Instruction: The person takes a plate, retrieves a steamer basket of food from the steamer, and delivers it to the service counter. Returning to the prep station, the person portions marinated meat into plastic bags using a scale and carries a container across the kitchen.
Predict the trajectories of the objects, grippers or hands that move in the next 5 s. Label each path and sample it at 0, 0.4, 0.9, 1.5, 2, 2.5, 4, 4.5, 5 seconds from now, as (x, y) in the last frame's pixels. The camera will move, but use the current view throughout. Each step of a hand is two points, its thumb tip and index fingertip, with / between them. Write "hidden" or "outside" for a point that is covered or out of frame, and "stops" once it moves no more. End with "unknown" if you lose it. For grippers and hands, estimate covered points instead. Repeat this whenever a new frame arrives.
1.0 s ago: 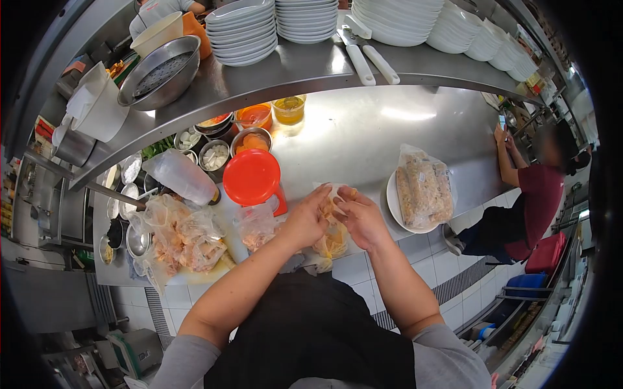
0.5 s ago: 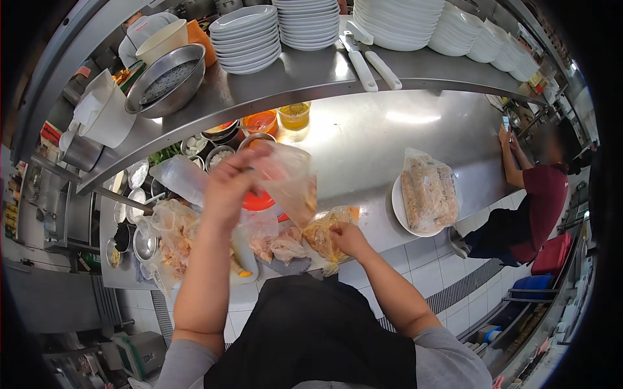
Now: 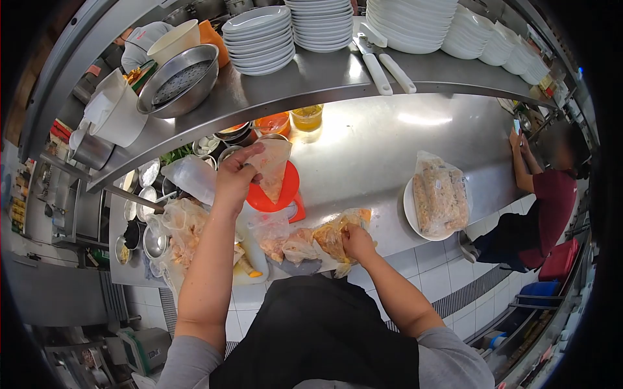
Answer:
small clear plastic bag of meat: (271, 168) (265, 168) (270, 164) (334, 203) stops
roll of clear plastic bags with yellow end: (191, 178) (191, 178) (191, 178) (191, 178) (191, 178) (183, 190) outside outside outside
left hand: (253, 168)/(260, 148) (253, 168)/(240, 148) (278, 179)/(268, 169) (317, 236)/(314, 224) (280, 253)/(279, 247) (195, 188)/(170, 179) outside outside outside
right hand: (345, 234)/(346, 231) (345, 234)/(344, 231) (345, 237)/(347, 227) (335, 242)/(336, 232) (343, 240)/(346, 233) (351, 236)/(353, 231) (242, 303)/(237, 295) (179, 313)/(180, 314) (162, 336)/(164, 341)

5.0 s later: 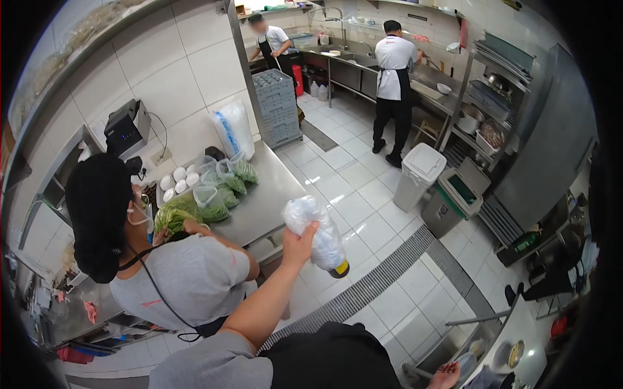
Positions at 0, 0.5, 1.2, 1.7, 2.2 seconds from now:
roll of clear plastic bags with yellow end: (316, 234) (213, 122) hidden hidden hidden
left hand: (313, 221)/(308, 213) (202, 111)/(194, 115) (193, 144)/(187, 145) unknown
right hand: (458, 366)/(455, 364) (483, 257)/(480, 258) (478, 226)/(476, 226) unknown

